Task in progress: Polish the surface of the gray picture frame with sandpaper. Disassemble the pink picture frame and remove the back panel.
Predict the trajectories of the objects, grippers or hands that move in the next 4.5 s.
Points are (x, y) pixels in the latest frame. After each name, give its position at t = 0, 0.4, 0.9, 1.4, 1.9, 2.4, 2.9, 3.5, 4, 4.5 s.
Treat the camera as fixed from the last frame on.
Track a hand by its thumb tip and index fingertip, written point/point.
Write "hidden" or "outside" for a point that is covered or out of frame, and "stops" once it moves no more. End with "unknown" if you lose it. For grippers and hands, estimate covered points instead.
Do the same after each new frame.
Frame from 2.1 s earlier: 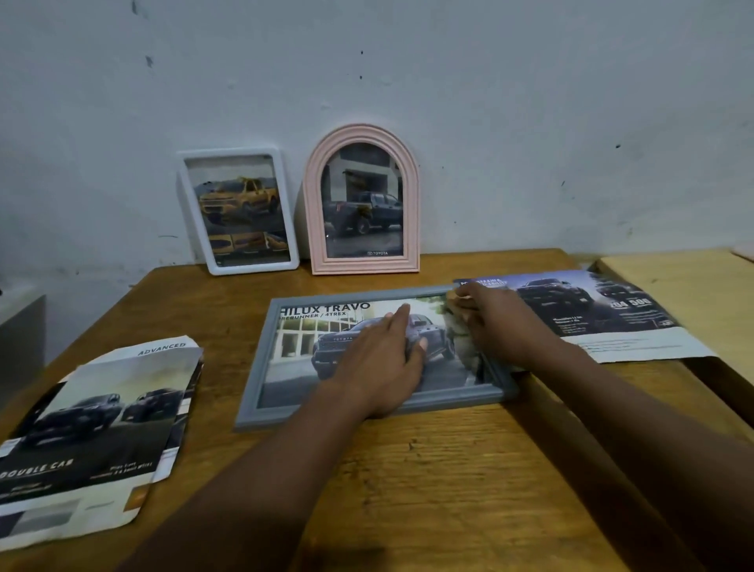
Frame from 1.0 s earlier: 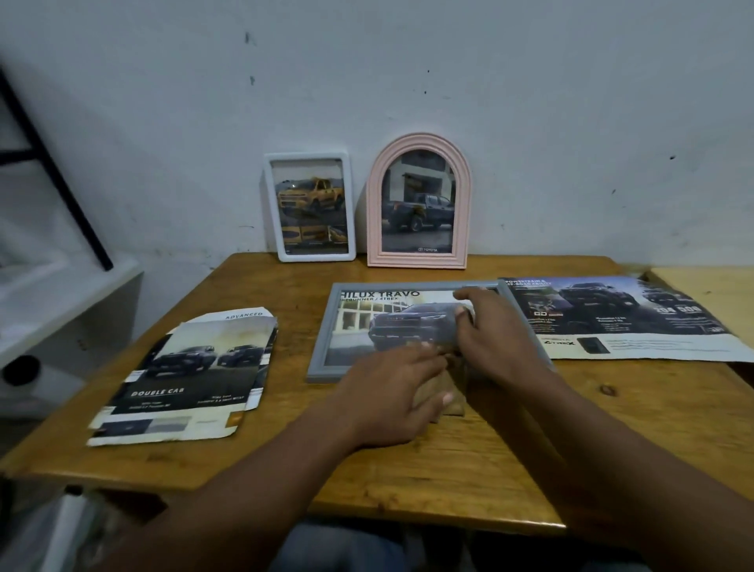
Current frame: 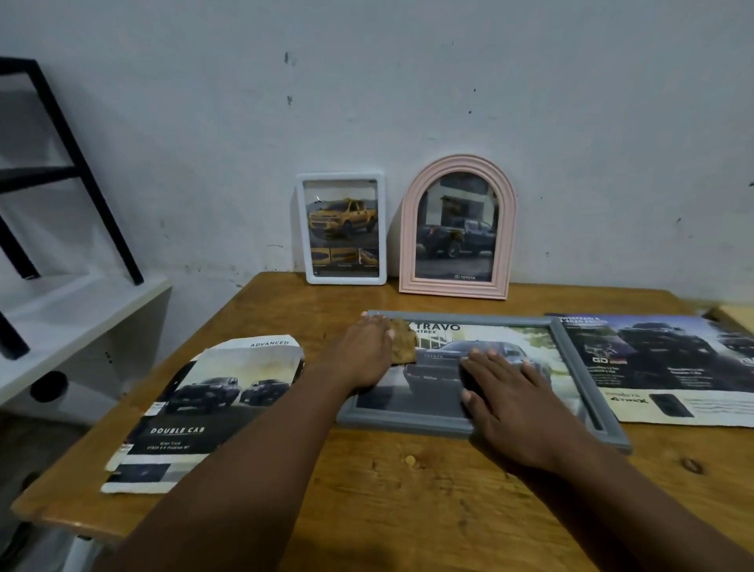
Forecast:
gray picture frame: (474, 374) (474, 371) (474, 371) (469, 374) (462, 368) (460, 368) (513, 247) (649, 225) (627, 233) (632, 235)
brown sandpaper: (401, 343) (381, 359) (459, 344) (530, 330) (667, 459) (625, 453) stops
left hand: (392, 330)/(390, 322) (353, 308)/(345, 289) (371, 317)/(360, 300) (402, 331)/(387, 314) (396, 324)/(374, 308) (396, 347)/(378, 336) (431, 261)/(389, 210) (591, 255)/(554, 190) (587, 255)/(555, 200) (514, 230)/(489, 179)
right hand: (464, 386)/(461, 352) (380, 352)/(368, 334) (380, 330)/(371, 316) (545, 333)/(519, 321) (669, 438)/(627, 433) (540, 355)/(559, 346) (634, 251)/(660, 215) (753, 244)/outside (704, 254)/(726, 233) (563, 229)/(568, 213)

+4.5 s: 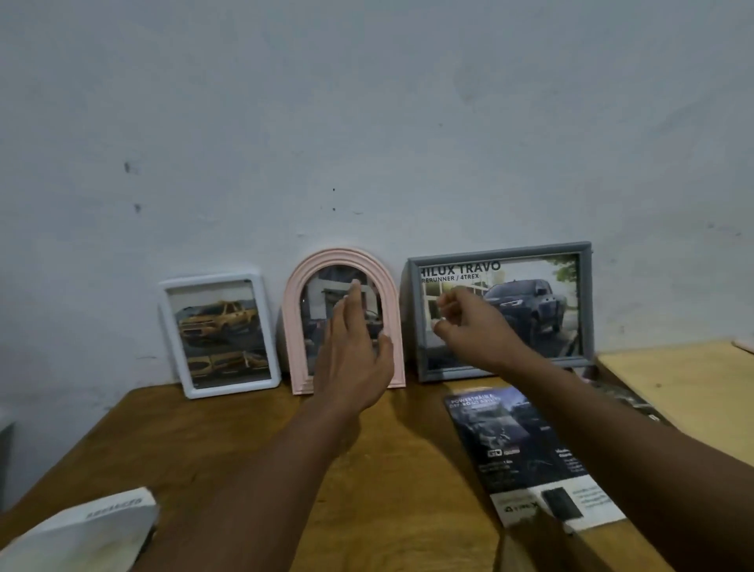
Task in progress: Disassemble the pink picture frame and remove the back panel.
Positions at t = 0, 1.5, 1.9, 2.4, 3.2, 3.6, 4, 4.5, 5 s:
pink arched picture frame: (342, 321) (392, 438) (342, 475) (354, 500) (328, 503) (314, 511) (316, 519) (330, 520) (258, 492)
brown arched back panel: hidden hidden (330, 485) (346, 503) (320, 501) (330, 503) (333, 502) (344, 497) (305, 464)
left hand: (386, 328)/(354, 279) (320, 297)/(332, 304) (287, 335)/(302, 350) (307, 419)/(298, 401) (297, 433)/(287, 399) (292, 429)/(281, 394) (301, 433)/(281, 391) (297, 433)/(282, 392) (262, 401)/(249, 364)
right hand: (433, 322)/(436, 304) (358, 327)/(370, 314) (361, 401)/(371, 392) (359, 433)/(366, 404) (306, 410)/(321, 391) (302, 388)/(327, 380) (308, 371)/(333, 364) (312, 362)/(337, 350) (340, 368)/(353, 356)

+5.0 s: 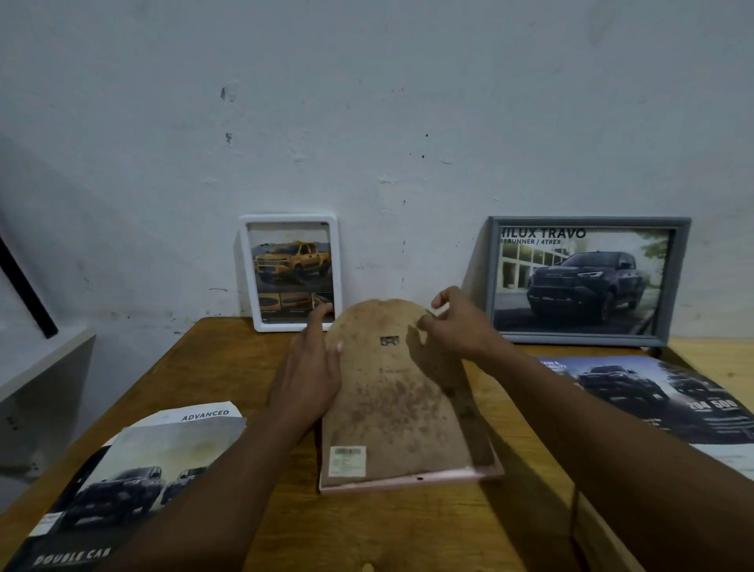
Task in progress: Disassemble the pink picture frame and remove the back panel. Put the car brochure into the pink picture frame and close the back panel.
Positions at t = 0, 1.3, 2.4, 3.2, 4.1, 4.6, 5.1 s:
pink arched picture frame: (411, 472) (411, 472) (411, 472) (411, 472) (347, 409) (336, 413) (336, 413)
brown arched back panel: (401, 395) (497, 411) (489, 412) stops
arched truck picture with white back: hidden (337, 393) (345, 366) (681, 417) (643, 425) stops
arched car brochure cutout: (198, 414) (198, 414) (198, 414) (198, 414) (198, 414) (163, 429) (132, 423)
Double Cab car brochure: (127, 493) (127, 493) (127, 493) (127, 493) (127, 493) (134, 538) (145, 534)
left hand: (342, 338)/(332, 302) (466, 390)/(457, 356) (323, 359)/(301, 323) (616, 414)/(597, 394) (331, 382)/(327, 350) (174, 451)/(159, 415) (176, 443)/(160, 402)
right hand: (418, 316)/(430, 306) (524, 378)/(527, 367) (380, 344)/(384, 299) (672, 403)/(663, 379) (349, 368)/(343, 345) (198, 429)/(195, 404) (181, 414)/(183, 376)

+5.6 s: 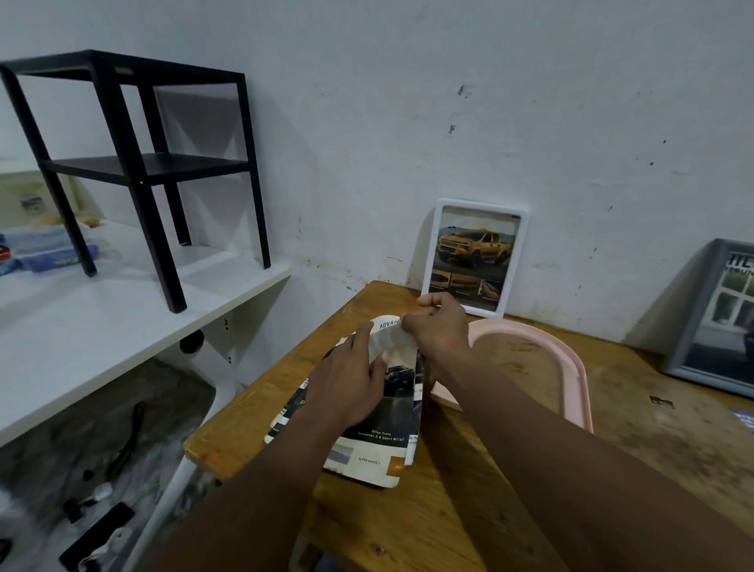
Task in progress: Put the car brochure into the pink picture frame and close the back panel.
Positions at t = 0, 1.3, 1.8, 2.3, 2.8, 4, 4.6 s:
pink arched picture frame: (524, 377) (524, 377) (524, 377) (524, 377) (524, 377) (538, 384) (539, 384)
brown arched back panel: (669, 439) (669, 439) (669, 439) (693, 440) (624, 361) (524, 384) (526, 383)
arched car brochure cutout: (389, 328) (546, 372) (598, 388) (598, 388) (598, 388) hidden hidden
Double Cab car brochure: (359, 407) (332, 401) stops
left hand: (388, 351)/(372, 316) (480, 367)/(474, 359) (619, 401)/(610, 370) (651, 417)/(633, 395) (576, 347)/(567, 319) (495, 364)/(487, 350) (515, 366)/(502, 349)
right hand: (405, 316)/(418, 299) (534, 366)/(526, 354) (733, 429)/outside outside (691, 333)/(690, 341) (549, 382)/(566, 373) (538, 389)/(547, 371)

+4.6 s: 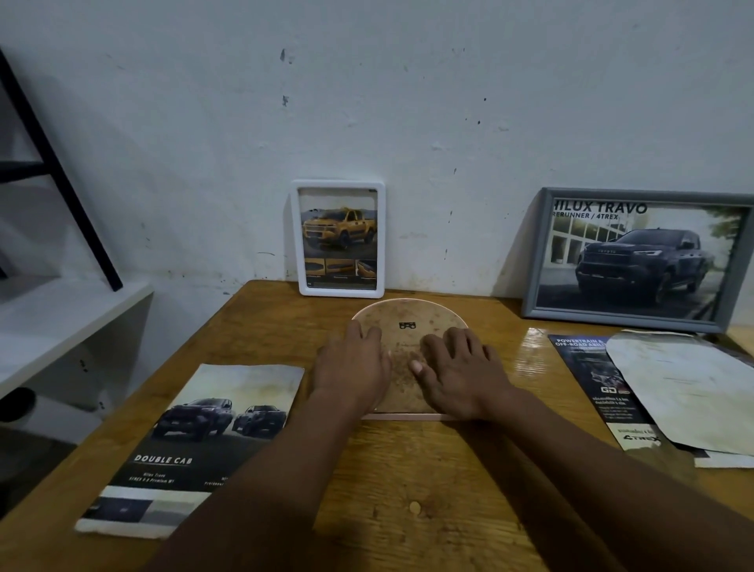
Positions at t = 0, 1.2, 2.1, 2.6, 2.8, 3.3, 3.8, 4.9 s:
pink arched picture frame: (403, 361) (410, 358) (407, 353) (412, 353) (413, 350) (414, 335) (435, 348) (435, 366)
brown arched back panel: (403, 359) (407, 356) (408, 351) (412, 350) (413, 349) (413, 332) (429, 344) (428, 363)
left hand: (390, 344)/(378, 329) (384, 371)/(372, 337) (362, 359)/(361, 318) (382, 392)/(364, 332) (380, 401)/(362, 336) (377, 383)/(354, 306) (390, 377)/(373, 327) (426, 370)/(400, 332)
right hand: (412, 363)/(423, 340) (410, 406)/(422, 342) (385, 387)/(410, 341) (439, 329)/(454, 314) (431, 335)/(455, 311) (440, 325)/(462, 292) (457, 372)/(465, 329) (441, 367)/(451, 347)

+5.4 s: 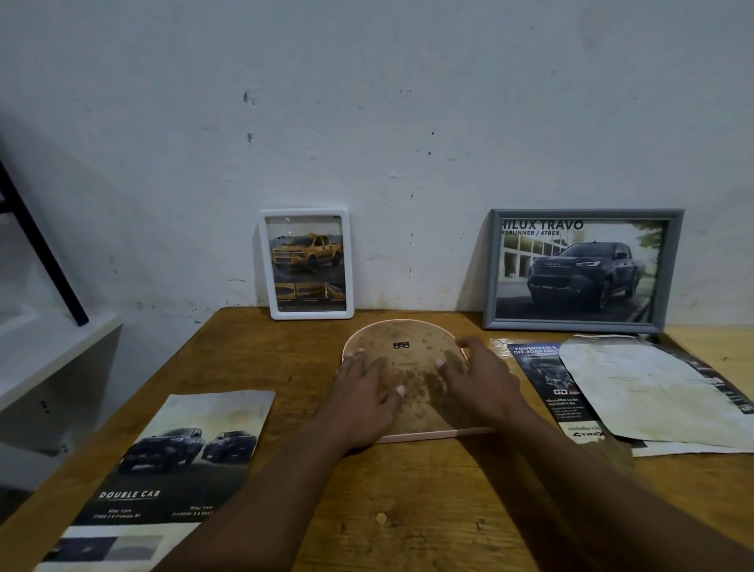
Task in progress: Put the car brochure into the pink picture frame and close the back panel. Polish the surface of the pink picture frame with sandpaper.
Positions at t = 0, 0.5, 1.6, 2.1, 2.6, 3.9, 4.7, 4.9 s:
brown sandpaper: (613, 455) (613, 455) (613, 455) (633, 551) (526, 387) (434, 360) (431, 400) (466, 405)
pink arched picture frame: (406, 382) (473, 352) (433, 396) (438, 412) (438, 407) stops
brown arched back panel: (406, 380) (463, 350) hidden hidden hidden hidden hidden hidden
left hand: (403, 384)/(383, 353) (449, 285)/(463, 296) (454, 402)/(434, 359) (509, 441)/(482, 381) (415, 367)/(394, 328) (385, 373)/(369, 328) (382, 367)/(372, 332) (384, 366)/(377, 335)
right hand: (440, 360)/(454, 341) (500, 237)/(485, 247) (479, 392)/(481, 370) (582, 497)/(575, 451) (502, 365)/(500, 366) (441, 377)/(430, 349) (453, 410)/(418, 385) (475, 411)/(452, 387)

